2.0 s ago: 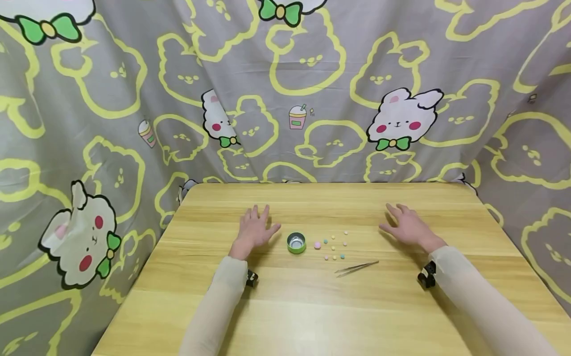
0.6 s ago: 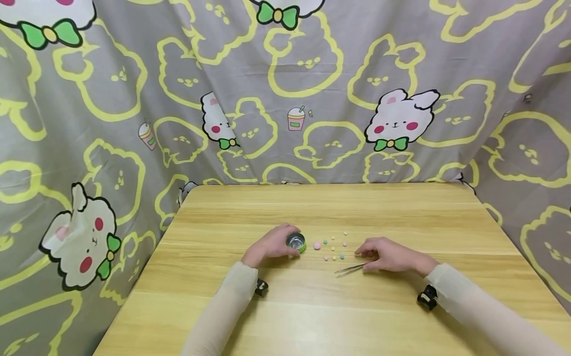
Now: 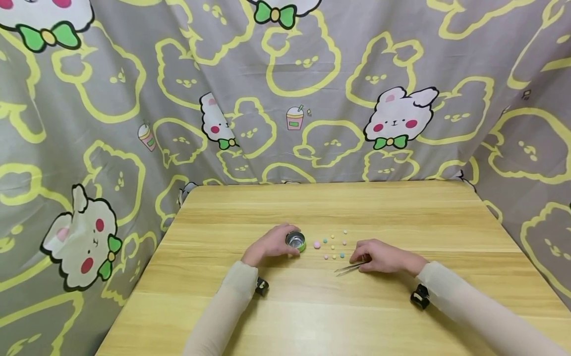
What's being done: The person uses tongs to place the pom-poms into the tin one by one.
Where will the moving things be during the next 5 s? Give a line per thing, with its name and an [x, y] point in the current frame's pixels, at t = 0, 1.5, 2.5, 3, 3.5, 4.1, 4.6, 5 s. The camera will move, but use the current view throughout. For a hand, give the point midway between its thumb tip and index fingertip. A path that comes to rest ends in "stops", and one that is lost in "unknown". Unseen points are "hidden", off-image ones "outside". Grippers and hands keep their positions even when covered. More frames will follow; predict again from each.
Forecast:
metal tweezers: [354, 265] [361, 244] [361, 230] [360, 230] [360, 231] [356, 228] [344, 225] [333, 223]
small cream pom-pom: [344, 232] [344, 232] [344, 232] [344, 232] [346, 232] [341, 230] [330, 226] [319, 225]
right hand: [355, 269] [363, 247] [361, 232] [360, 233] [360, 233] [354, 231] [343, 227] [333, 226]

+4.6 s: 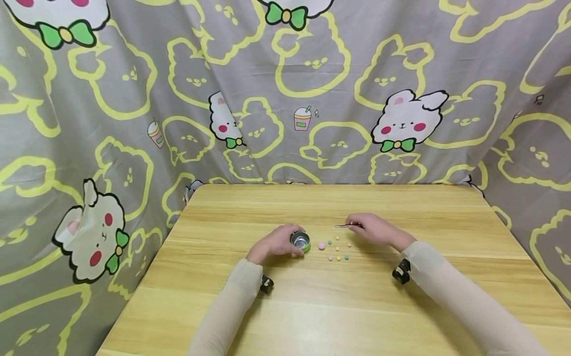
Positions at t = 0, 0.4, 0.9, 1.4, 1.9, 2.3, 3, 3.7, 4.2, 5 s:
metal tweezers: [350, 226] [338, 224] [325, 228] [318, 231] [315, 232] [313, 234] [315, 234] [329, 228] [345, 227] [362, 236]
small cream pom-pom: [335, 227] [325, 226] [312, 231] [304, 235] [302, 237] [301, 238] hidden hidden hidden hidden
right hand: [349, 229] [338, 227] [325, 231] [318, 234] [317, 236] [314, 237] [315, 237] [330, 231] [346, 230] [363, 239]

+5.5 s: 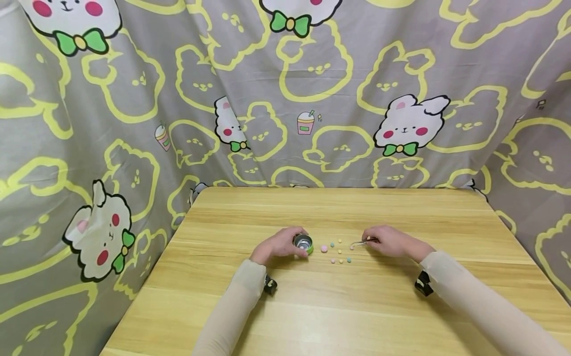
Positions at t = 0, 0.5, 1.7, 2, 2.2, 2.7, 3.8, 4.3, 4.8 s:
metal tweezers: [365, 241] [364, 243] [365, 243] [366, 241] [366, 239] [362, 233] [346, 227] [339, 228] [331, 229]
small pink pom-pom: [352, 247] [352, 247] [353, 247] [352, 245] [352, 243] [347, 236] [332, 231] [325, 231] [318, 234]
right hand: [366, 245] [364, 247] [367, 246] [367, 246] [367, 244] [363, 236] [346, 230] [339, 231] [331, 232]

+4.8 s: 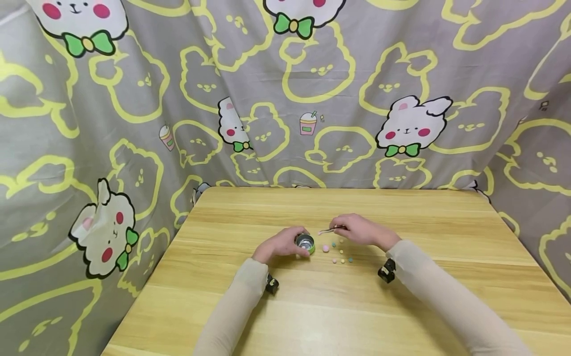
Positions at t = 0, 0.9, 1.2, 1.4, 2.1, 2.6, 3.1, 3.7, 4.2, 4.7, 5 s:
metal tweezers: [333, 229] [321, 233] [319, 234] [318, 234] [317, 233] [326, 228] [341, 228] [351, 231] [354, 234] stops
small pink pom-pom: [319, 233] [307, 237] [306, 239] [305, 240] hidden hidden hidden hidden hidden hidden hidden
right hand: [333, 232] [320, 237] [318, 237] [317, 237] [317, 237] [326, 232] [342, 231] [351, 234] [355, 236] stops

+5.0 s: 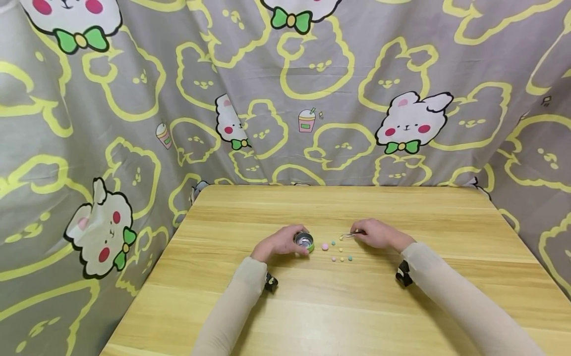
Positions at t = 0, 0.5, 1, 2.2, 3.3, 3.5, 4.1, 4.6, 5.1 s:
metal tweezers: [353, 234] [354, 233] [354, 229] [341, 224] [324, 227] [323, 228] [320, 231] stops
small yellow pom-pom: [341, 238] [341, 237] [340, 232] [329, 228] [311, 231] [309, 233] [307, 236] [305, 237] hidden
right hand: [354, 237] [354, 236] [354, 232] [342, 228] [325, 230] [324, 232] [319, 235] stops

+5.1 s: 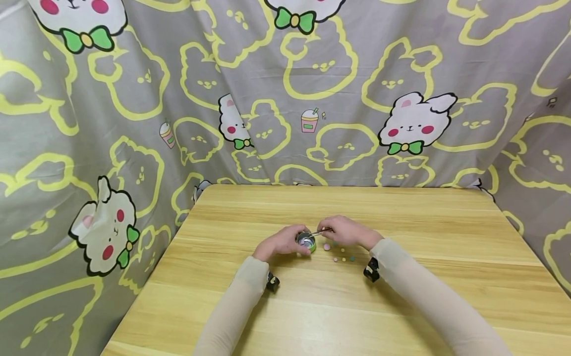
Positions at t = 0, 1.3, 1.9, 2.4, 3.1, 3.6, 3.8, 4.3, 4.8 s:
metal tweezers: [320, 231] [351, 237] [361, 243] [364, 250] [365, 253] [364, 253] [364, 253] [366, 254] [366, 249]
right hand: [320, 235] [352, 241] [361, 247] [365, 254] [366, 258] [365, 258] [365, 258] [367, 259] [367, 254]

